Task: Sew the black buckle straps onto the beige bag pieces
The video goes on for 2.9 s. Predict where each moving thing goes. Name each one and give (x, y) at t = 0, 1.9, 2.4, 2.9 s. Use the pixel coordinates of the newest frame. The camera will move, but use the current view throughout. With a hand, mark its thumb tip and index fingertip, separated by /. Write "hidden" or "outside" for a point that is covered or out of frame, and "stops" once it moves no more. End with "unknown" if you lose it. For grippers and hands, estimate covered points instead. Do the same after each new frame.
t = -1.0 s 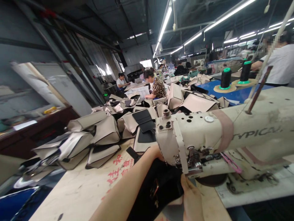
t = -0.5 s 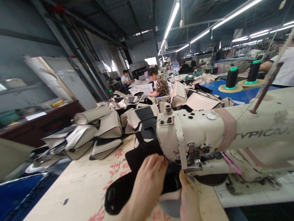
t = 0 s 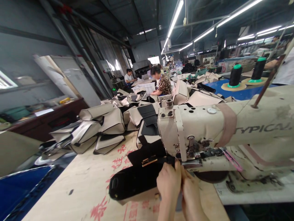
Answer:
right hand: (178, 168)/(177, 172) (209, 175)/(205, 176) unknown

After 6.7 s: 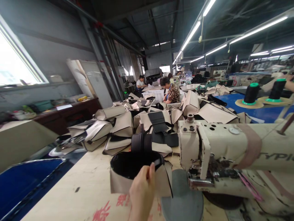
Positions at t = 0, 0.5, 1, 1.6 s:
beige bag with black lining and strap: (138, 173) (135, 177) (109, 190) (165, 186)
left hand: (154, 166)/(152, 171) (166, 169)/(162, 163) (135, 194)/(138, 184) (170, 185)/(170, 178)

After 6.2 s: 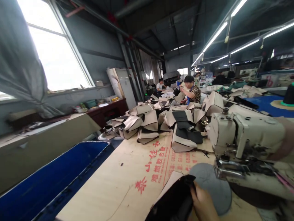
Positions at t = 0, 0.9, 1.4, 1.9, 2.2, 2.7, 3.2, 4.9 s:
beige bag with black lining and strap: (174, 200) (212, 184) (215, 179) (214, 178) (212, 178) (217, 181) (218, 185) (202, 171)
right hand: (192, 182)/(186, 180) (221, 177)/(212, 170) (222, 174)/(216, 175) (224, 175)/(219, 177) (222, 176)/(212, 169) (218, 168)/(211, 166) (219, 169)/(214, 169) unknown

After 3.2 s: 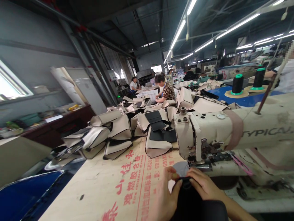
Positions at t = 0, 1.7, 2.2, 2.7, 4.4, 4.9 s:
beige bag with black lining and strap: (191, 203) (174, 189) (169, 198) (170, 190) (171, 194) (174, 195)
left hand: (180, 181)/(177, 175) (183, 168)/(186, 171) (195, 163)/(183, 173) (188, 163)/(184, 175) (186, 162)/(180, 173) (186, 163)/(181, 173)

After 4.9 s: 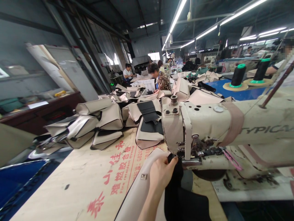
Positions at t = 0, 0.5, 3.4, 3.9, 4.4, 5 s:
beige bag with black lining and strap: (158, 192) (158, 193) (157, 187) (158, 181) (121, 197) (87, 220)
left hand: (174, 158)/(168, 169) (174, 160)/(168, 173) (173, 155)/(168, 167) (176, 169)/(179, 155) (146, 208)/(147, 189) (122, 219)/(127, 201)

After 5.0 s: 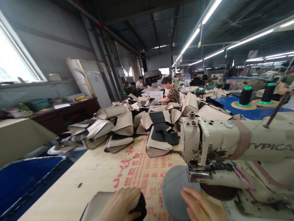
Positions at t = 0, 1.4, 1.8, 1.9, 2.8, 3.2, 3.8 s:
beige bag with black lining and strap: (113, 207) (147, 218) (157, 218) (171, 217) (189, 220) (189, 220) (187, 217)
right hand: (193, 209)/(184, 194) (159, 209)/(160, 190) (180, 206)/(166, 194) (185, 201)/(171, 190) (197, 198)/(189, 192) (192, 205)/(193, 201) (195, 208)/(204, 210)

